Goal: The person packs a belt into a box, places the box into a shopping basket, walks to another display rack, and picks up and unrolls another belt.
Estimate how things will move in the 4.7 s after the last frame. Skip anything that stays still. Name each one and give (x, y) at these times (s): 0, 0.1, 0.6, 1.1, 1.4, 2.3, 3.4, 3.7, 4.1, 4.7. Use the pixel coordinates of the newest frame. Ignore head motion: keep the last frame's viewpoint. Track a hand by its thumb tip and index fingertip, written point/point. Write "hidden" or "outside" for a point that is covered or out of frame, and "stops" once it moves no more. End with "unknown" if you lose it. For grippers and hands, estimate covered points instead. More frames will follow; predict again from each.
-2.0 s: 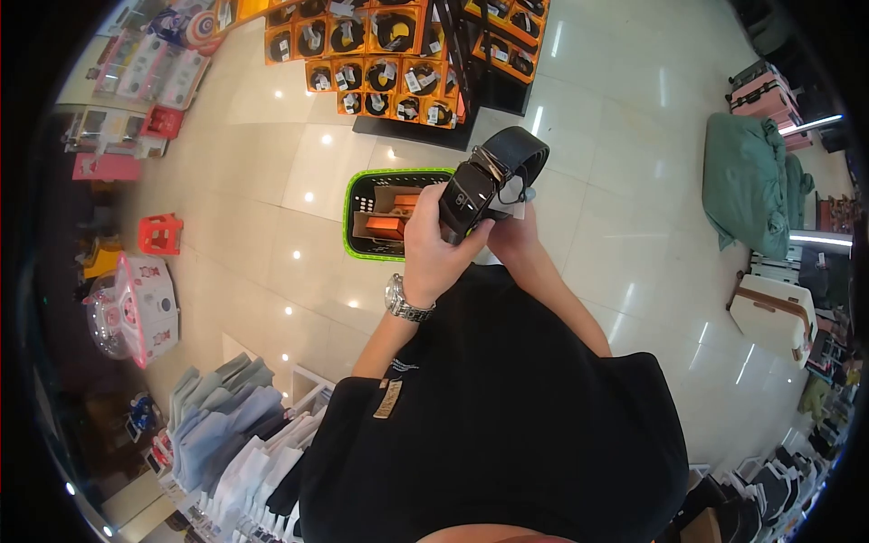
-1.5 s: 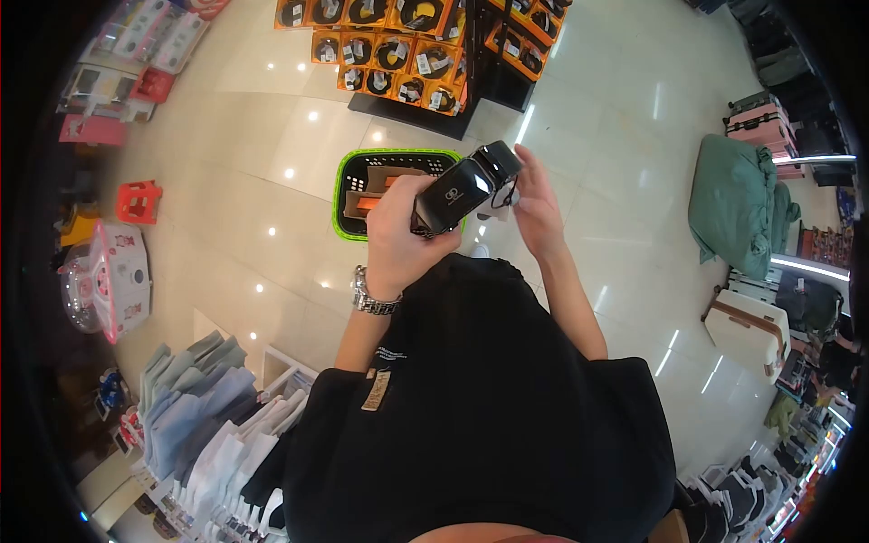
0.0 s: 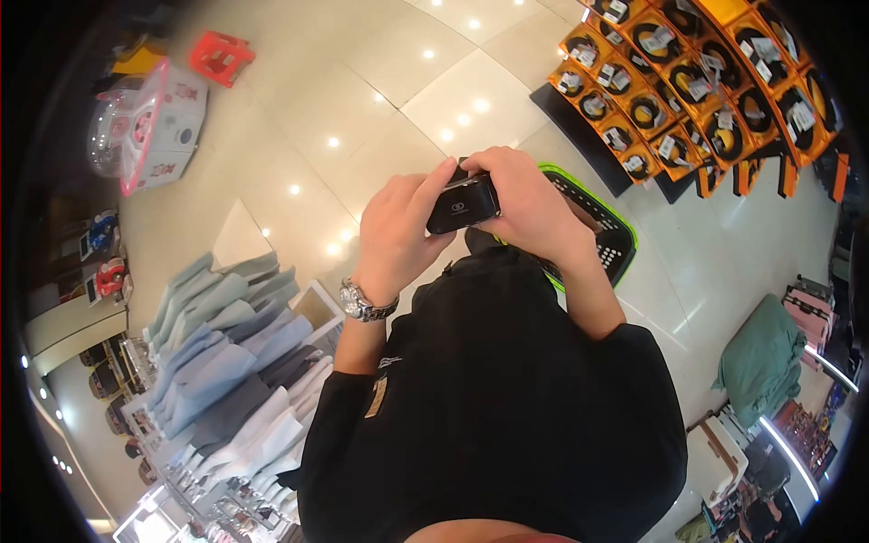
black leather belt with buckle and tags: (463, 204) (457, 157) (498, 43) outside outside outside (664, 1) outside (698, 30) (715, 14)
left hand: (446, 220)/(455, 166) (439, 176)/(450, 126) (475, 59)/(489, 26) outside outside outside outside outside (671, 23)/(671, 36) outside/(640, 14)
right hand: (473, 214)/(467, 170) (467, 169)/(462, 123) (499, 59)/(508, 16) outside outside (773, 199)/(765, 173) (785, 159)/(782, 155) (699, 63)/(716, 52) (695, 6)/(727, 20) (755, 20)/(764, 30)

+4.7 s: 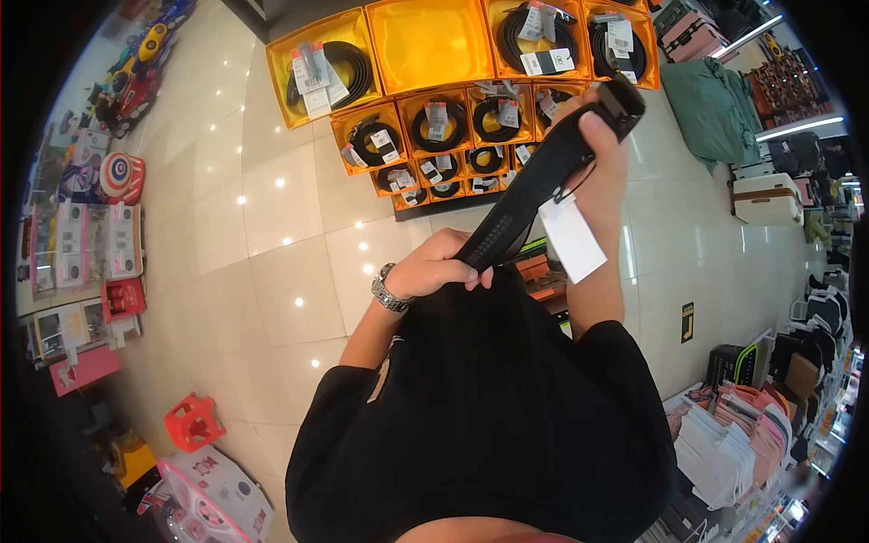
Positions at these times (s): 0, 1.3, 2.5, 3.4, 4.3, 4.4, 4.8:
black leather belt with buckle and tags: (536, 183) (501, 194) (466, 243) (458, 187) (485, 165) (489, 159) (497, 148)
left hand: (470, 278)/(484, 280) (476, 238)/(499, 230) (445, 168)/(480, 178) (438, 217)/(425, 176) (469, 190)/(451, 151) (470, 184)/(457, 143) (466, 172)/(474, 128)
right hand: (580, 120)/(585, 98) (509, 155)/(537, 130) (562, 170)/(552, 130) (494, 217)/(494, 151) (501, 202)/(508, 143) (503, 202)/(508, 141) (506, 182)/(514, 121)

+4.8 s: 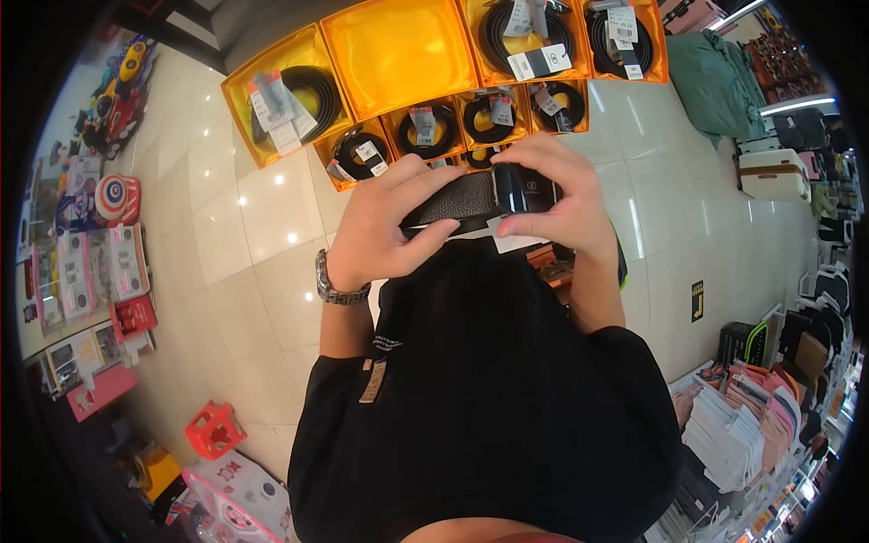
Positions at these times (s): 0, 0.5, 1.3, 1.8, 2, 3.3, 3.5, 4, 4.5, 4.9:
black leather belt with buckle and tags: (482, 194) (477, 184) (472, 193) (482, 201) (486, 214) (442, 244) (435, 241) (438, 233) (382, 242) (419, 203)
left hand: (448, 226)/(454, 172) (464, 210)/(459, 149) (460, 230)/(449, 172) (486, 239)/(473, 170) (483, 247)/(479, 185) (433, 272)/(444, 170) (425, 263)/(437, 191) (412, 249)/(411, 231) (297, 226)/(331, 231) (238, 126)/(314, 100)
right hand: (494, 236)/(501, 159) (475, 226)/(479, 151) (485, 228)/(487, 169) (492, 235)/(489, 173) (515, 229)/(501, 188) (458, 241)/(438, 190) (448, 246)/(433, 203) (468, 248)/(487, 242) (415, 188)/(432, 265) (402, 133)/(377, 237)

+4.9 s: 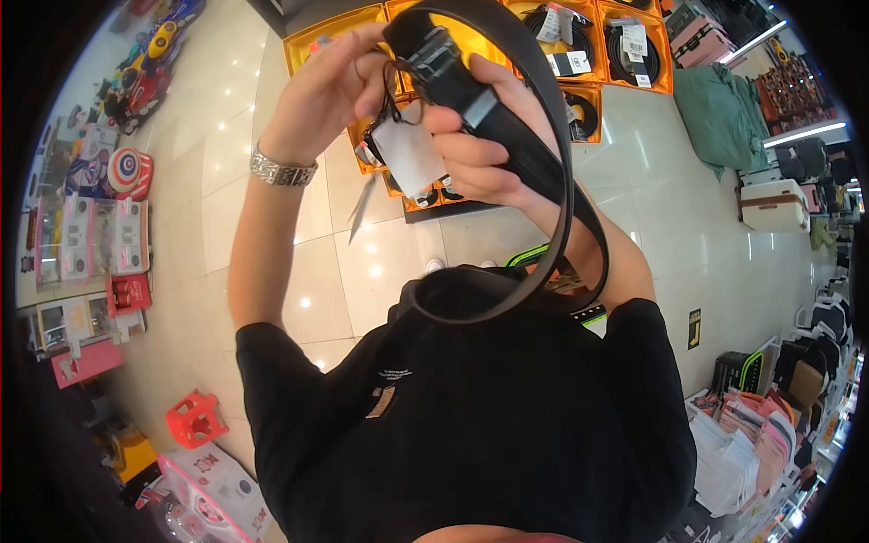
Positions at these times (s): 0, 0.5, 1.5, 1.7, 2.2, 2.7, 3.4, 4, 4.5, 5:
black leather belt with buckle and tags: (482, 119) (436, 135) (419, 180) (419, 184) (434, 173) (405, 179) (449, 217) (458, 269) (451, 259) (448, 245)
left hand: (341, 36)/(404, 36) (373, 81)/(395, 69) (317, 84)/(337, 74) (331, 91)/(347, 81) (395, 116)/(417, 101) (349, 97)/(350, 64) (379, 154)/(372, 138) (388, 221)/(359, 233) (348, 207)/(328, 218) (325, 176)/(318, 188)
right hand: (478, 63)/(452, 126) (460, 94)/(412, 154) (450, 150)/(396, 219) (446, 154)/(392, 221) (462, 143)/(389, 184) (453, 143)/(412, 198) (468, 170)/(464, 247) (463, 237)/(473, 311) (460, 230)/(472, 303) (468, 219)/(458, 284)

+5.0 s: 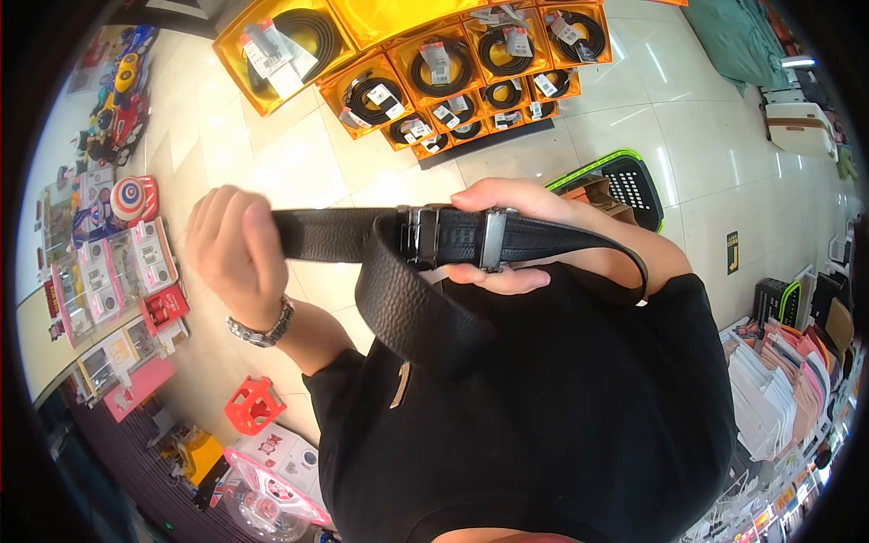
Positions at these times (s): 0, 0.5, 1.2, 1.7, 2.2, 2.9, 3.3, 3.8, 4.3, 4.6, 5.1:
black leather belt with buckle and tags: (428, 242) (445, 208) (471, 146) (464, 129) (460, 135) (463, 178) (460, 150) (478, 161) (492, 224) (470, 241) (459, 250)
left hand: (260, 202)/(262, 212) (291, 154)/(291, 165) (336, 91)/(331, 99) (297, 85)/(293, 97) (297, 97)/(293, 112) (400, 154)/(378, 160) (393, 153)/(351, 153) (429, 192)/(412, 169) (491, 242)/(494, 195) (478, 257)/(466, 224) (451, 258)/(444, 233)
right hand: (449, 201)/(451, 282) (467, 169)/(467, 254) (497, 117)/(492, 199) (507, 103)/(491, 169) (515, 103)/(493, 168) (499, 142)/(517, 209) (514, 181)/(494, 168) (511, 197)/(522, 192) (532, 232)/(528, 223) (524, 253)/(501, 230) (480, 262)/(473, 251)

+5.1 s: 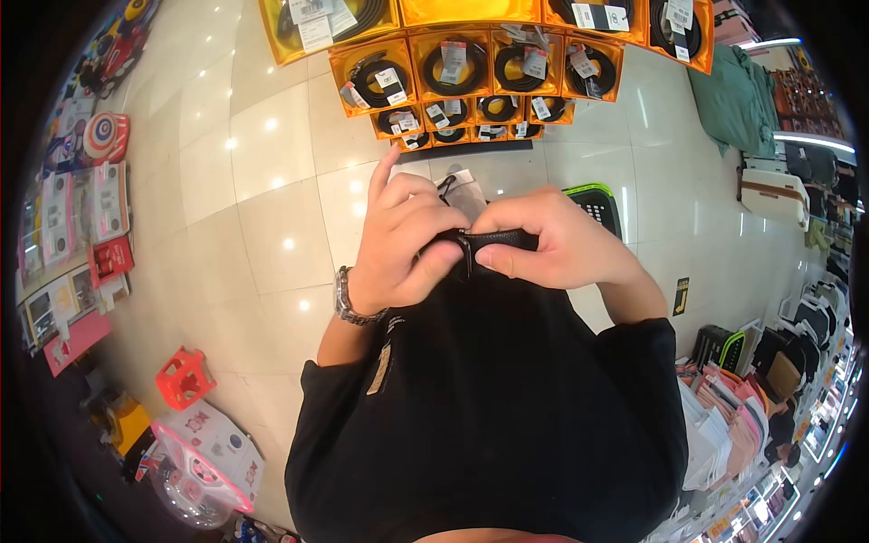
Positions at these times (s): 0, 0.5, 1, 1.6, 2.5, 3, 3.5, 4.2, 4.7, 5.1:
black leather belt with buckle and tags: (472, 247) (465, 263) (482, 269) (506, 269) (480, 227) (511, 214) (395, 200) (329, 216) (338, 221) (371, 201)
left hand: (466, 253)/(460, 227) (484, 318)/(442, 238) (457, 276)/(458, 255) (426, 271)/(422, 260) (452, 222)/(445, 215) (312, 171)/(331, 158) (249, 151)/(258, 154) (249, 155)/(248, 168) (271, 150)/(303, 134) (333, 110)/(343, 103)
right hand: (490, 263)/(485, 250) (479, 283)/(470, 267) (493, 286)/(487, 274) (592, 269)/(590, 252) (512, 241)/(502, 211) (743, 181)/(707, 192) (519, 154)/(511, 167) (359, 159)/(373, 160) (353, 211)/(363, 189) (370, 236)/(386, 228)

